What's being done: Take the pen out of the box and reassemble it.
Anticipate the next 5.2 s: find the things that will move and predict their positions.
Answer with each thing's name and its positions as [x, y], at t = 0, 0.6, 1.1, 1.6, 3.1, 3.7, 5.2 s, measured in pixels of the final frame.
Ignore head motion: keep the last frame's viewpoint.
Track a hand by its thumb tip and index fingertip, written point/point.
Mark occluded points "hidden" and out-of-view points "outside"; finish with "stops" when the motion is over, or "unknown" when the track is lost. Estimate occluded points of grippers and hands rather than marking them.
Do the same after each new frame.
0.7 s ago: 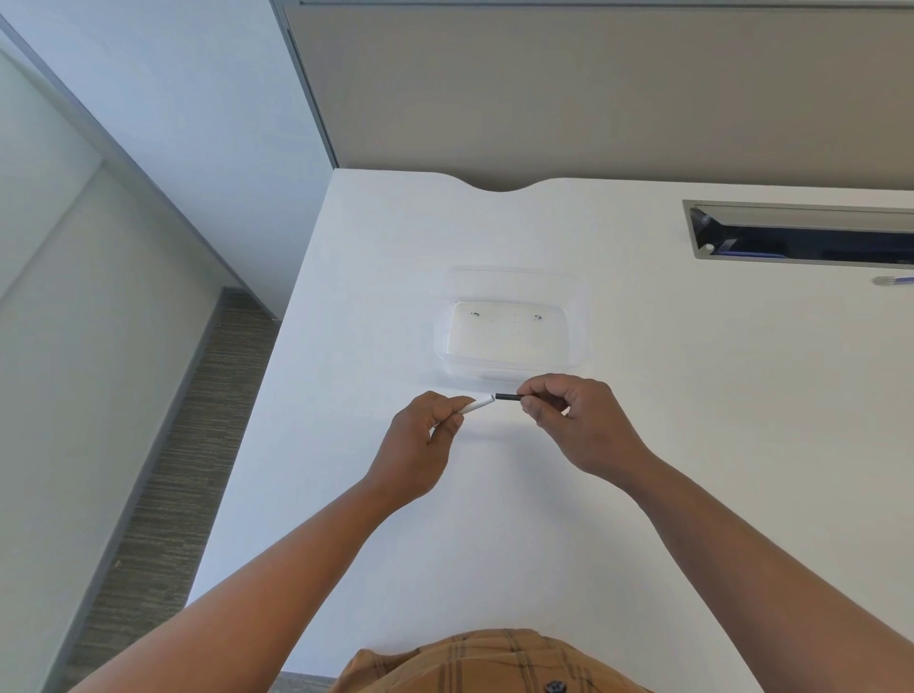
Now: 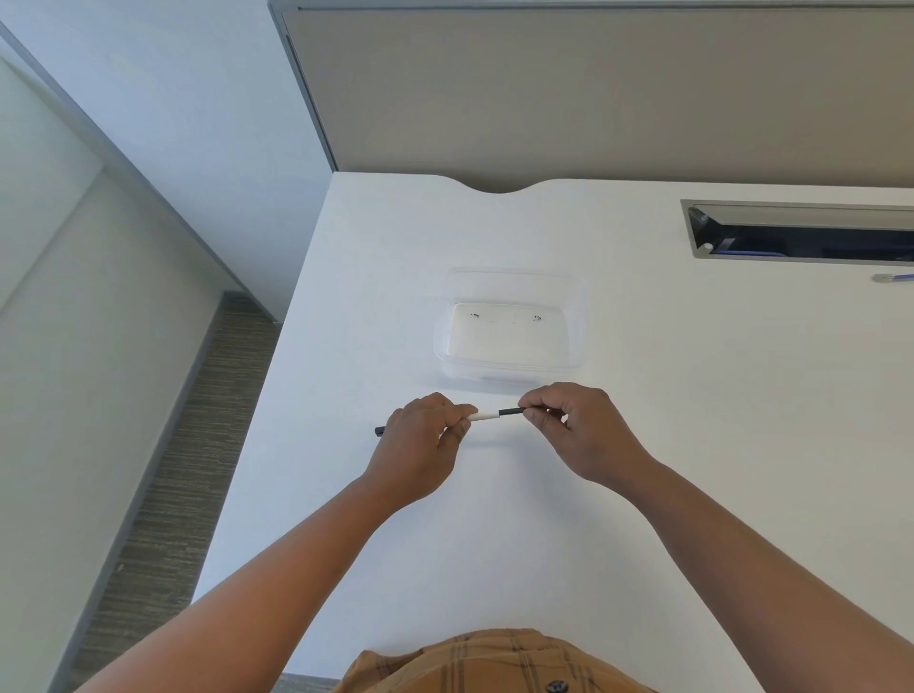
white pen barrel with black cap: [446, 423] [456, 425] [458, 425] [465, 426] [468, 428] [471, 428] [478, 435]
left hand: [463, 417]/[478, 409] [482, 417]/[492, 424] [490, 419]/[483, 441] [493, 419]/[461, 440] [496, 423]/[494, 442] [498, 421]/[488, 445] [506, 430]/[486, 450]
right hand: [533, 410]/[520, 411] [526, 426]/[516, 417] [526, 422]/[522, 436] [521, 418]/[528, 453] [529, 424]/[523, 433] [531, 419]/[531, 436] [539, 431]/[544, 454]

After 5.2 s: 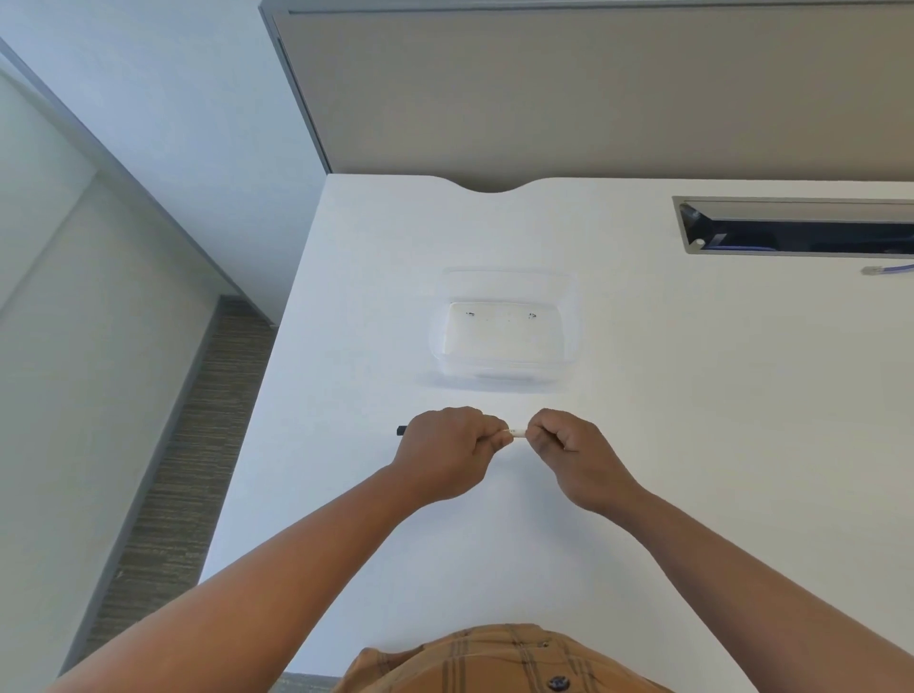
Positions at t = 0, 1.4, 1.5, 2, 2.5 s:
white pen barrel with black cap: [474, 432] [492, 431] stops
left hand: [502, 427]/[482, 446] [436, 431]/[448, 424] [436, 431]/[447, 427] [439, 430]/[454, 426] [445, 425]/[449, 413]
right hand: [535, 427]/[540, 449] [546, 440]/[544, 442] [548, 437]/[545, 442] [549, 431]/[544, 437] [547, 432]/[543, 421]

